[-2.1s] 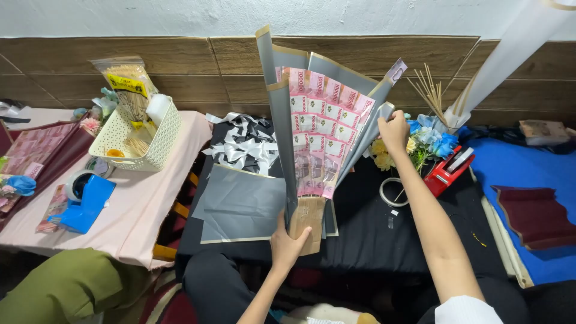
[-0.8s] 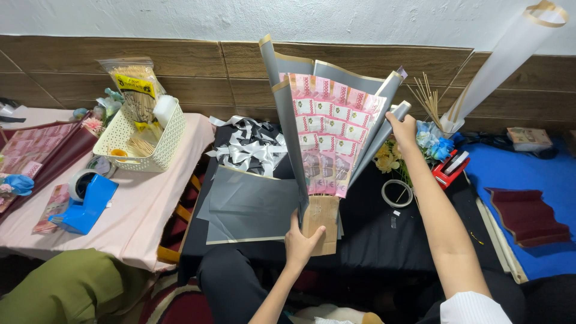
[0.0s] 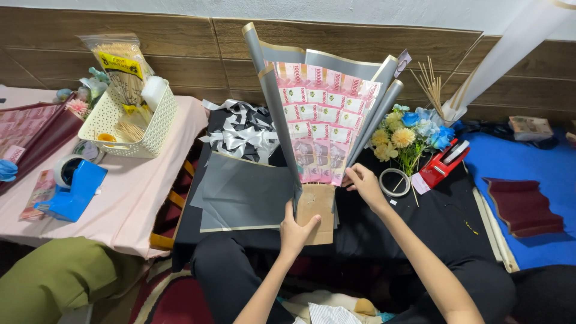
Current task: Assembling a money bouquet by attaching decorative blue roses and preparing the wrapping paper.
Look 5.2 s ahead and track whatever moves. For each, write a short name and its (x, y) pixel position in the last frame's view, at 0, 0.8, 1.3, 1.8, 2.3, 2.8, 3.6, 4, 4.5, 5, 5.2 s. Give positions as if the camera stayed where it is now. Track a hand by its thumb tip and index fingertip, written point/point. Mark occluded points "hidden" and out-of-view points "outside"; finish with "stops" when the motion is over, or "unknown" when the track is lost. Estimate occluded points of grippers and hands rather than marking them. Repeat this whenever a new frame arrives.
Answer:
money bouquet of pink banknotes in grey wrap: (320, 135) (307, 140) (307, 148) (311, 146) (310, 142) (329, 120) (331, 59) (331, 54) (330, 52) (326, 58) (326, 58)
left hand: (320, 216)/(295, 198) (315, 213)/(297, 200) (317, 220)/(295, 207) (319, 222)/(290, 207) (315, 218)/(291, 201) (286, 210)/(284, 197) (305, 216)/(295, 202) stops
right hand: (346, 169)/(345, 177) (338, 198)/(338, 187) (324, 221)/(332, 206) (322, 224)/(324, 210) (317, 220)/(326, 206) (327, 205)/(335, 187) (330, 135)/(332, 120) (330, 128)/(335, 113) (330, 125)/(331, 115) (339, 196)/(337, 188) (342, 212)/(342, 198)

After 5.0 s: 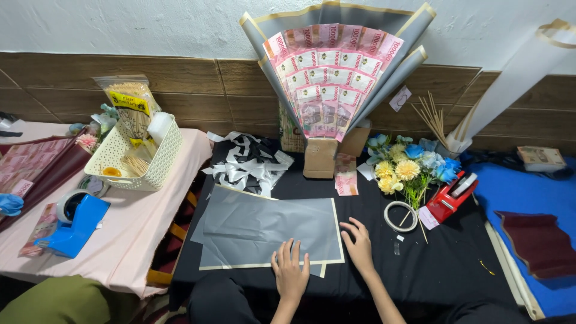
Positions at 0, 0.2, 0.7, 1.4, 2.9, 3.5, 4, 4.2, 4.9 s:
grey gold-edged wrapping paper sheet: (270, 230) (270, 230) (270, 230) (270, 230) (272, 240) (272, 247) (268, 231) (263, 213) (324, 245)
left hand: (306, 257)/(297, 243) (305, 256)/(296, 243) (283, 250)/(283, 239) (266, 240)/(268, 230) (232, 248)/(219, 233) (224, 233)/(214, 221) (230, 216)/(218, 212) (235, 215)/(222, 212) (310, 262)/(288, 244)
right hand: (343, 234)/(340, 226) (347, 253)/(346, 237) (346, 260)/(340, 245) (344, 262)/(340, 249) (343, 259)/(347, 242) (362, 243)/(361, 236) (379, 230)/(376, 216) (388, 229)/(389, 209) (366, 237)/(373, 212)

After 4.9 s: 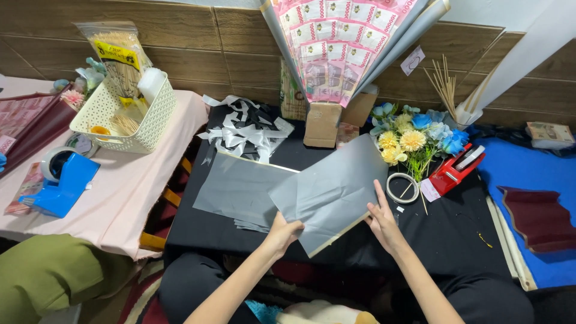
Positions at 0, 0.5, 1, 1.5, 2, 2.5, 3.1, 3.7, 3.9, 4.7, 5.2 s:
grey gold-edged wrapping paper sheet: (331, 194) (341, 190) (335, 191) (344, 200) (350, 198) (351, 204) (350, 201) (324, 193) (296, 195) (258, 179) (258, 179)
left hand: (309, 225)/(287, 208) (313, 234)/(302, 210) (315, 242)/(308, 243) (300, 230)/(298, 217) (314, 246)/(315, 218) (321, 235)/(323, 214) (323, 233)/(321, 220) (285, 252)/(288, 230) (269, 258)/(264, 235) (255, 244)/(246, 220) (288, 234)/(293, 211)
right hand: (367, 202)/(376, 179) (380, 194)/(371, 174) (367, 201)/(386, 175) (375, 218)/(380, 181) (378, 213)/(374, 182) (383, 205)/(381, 173) (379, 211)/(374, 197) (352, 212)/(347, 199) (324, 206)/(317, 191) (310, 213)/(308, 197) (330, 210)/(334, 192)

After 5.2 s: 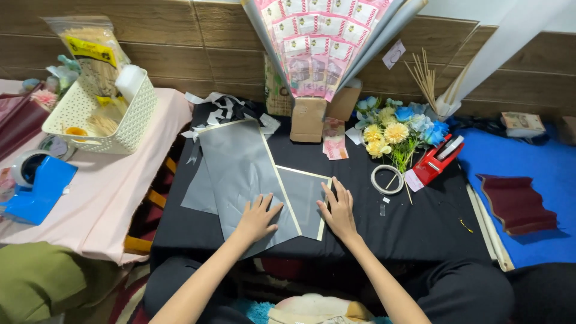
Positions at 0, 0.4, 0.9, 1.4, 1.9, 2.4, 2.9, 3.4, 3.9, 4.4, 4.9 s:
money bouquet of pink banknotes in grey wrap: (319, 50) (319, 50) (320, 33) (320, 38) (309, 143) (318, 130) (323, 129) (316, 122) stops
blue artificial rose: (436, 132) (436, 132) (436, 132) (436, 132) (436, 132) (436, 132) (436, 132) (436, 132) (436, 132) (445, 122) (448, 108)
left hand: (277, 227)/(281, 204) (276, 227)/(282, 203) (283, 208)/(286, 196) (278, 209)/(283, 194) (296, 196)/(301, 199) (320, 198)/(299, 183) (311, 198)/(306, 189) (309, 195)/(301, 183) stops
right hand: (318, 201)/(322, 183) (328, 172)/(334, 155) (319, 107)/(320, 99) (323, 120)/(325, 107) (332, 219)/(332, 203) (326, 205)/(334, 192) (355, 198)/(351, 192) (432, 144)/(428, 139) (414, 135)/(421, 131) (423, 126)/(427, 121) (430, 121)/(429, 115)

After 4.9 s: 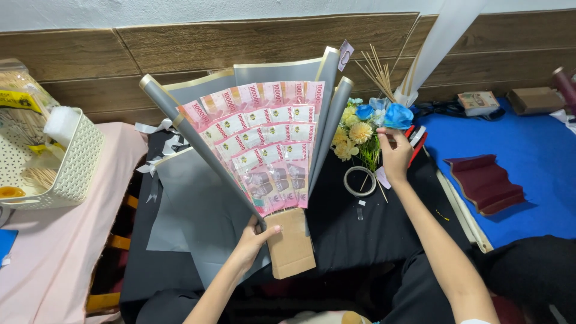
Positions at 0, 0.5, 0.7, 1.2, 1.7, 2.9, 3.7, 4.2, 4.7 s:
money bouquet of pink banknotes in grey wrap: (268, 158) (264, 158) (262, 156) (266, 151) (264, 148) (267, 148) (271, 146) stops
blue artificial rose: (397, 117) (347, 152) (340, 154) (319, 164) (277, 179) (272, 185) (272, 186) (275, 186) (276, 191)
left hand: (278, 230)/(270, 214) (280, 226)/(263, 210) (281, 227)/(262, 210) (277, 225)/(259, 203) (278, 229)/(261, 204) (276, 229)/(265, 210) (275, 229)/(261, 219) stops
right hand: (381, 136)/(379, 130) (341, 161)/(350, 163) (333, 167)/(332, 167) (308, 186)/(310, 179) (269, 194)/(271, 194) (268, 198)/(273, 200) (267, 198)/(273, 203) stops

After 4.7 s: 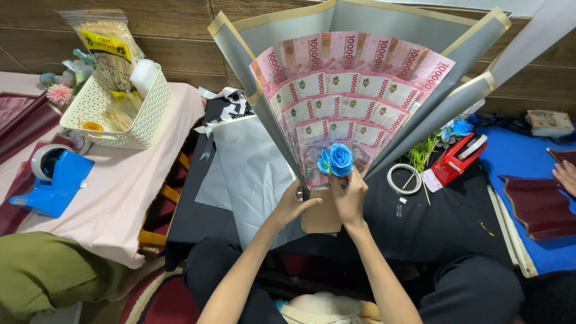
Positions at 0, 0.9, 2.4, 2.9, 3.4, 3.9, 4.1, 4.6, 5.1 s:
blue artificial rose: (337, 160) (335, 165) (334, 172) (330, 178) (331, 178) (330, 180) (330, 178) (330, 174) (333, 172)
right hand: (329, 170)/(333, 175) (328, 179)/(335, 186) (335, 178)/(337, 178) (330, 184)/(332, 185) (327, 185)/(333, 181) (326, 196)/(339, 171) (331, 189)/(332, 175) (337, 181)/(338, 179) (337, 179)/(340, 177)

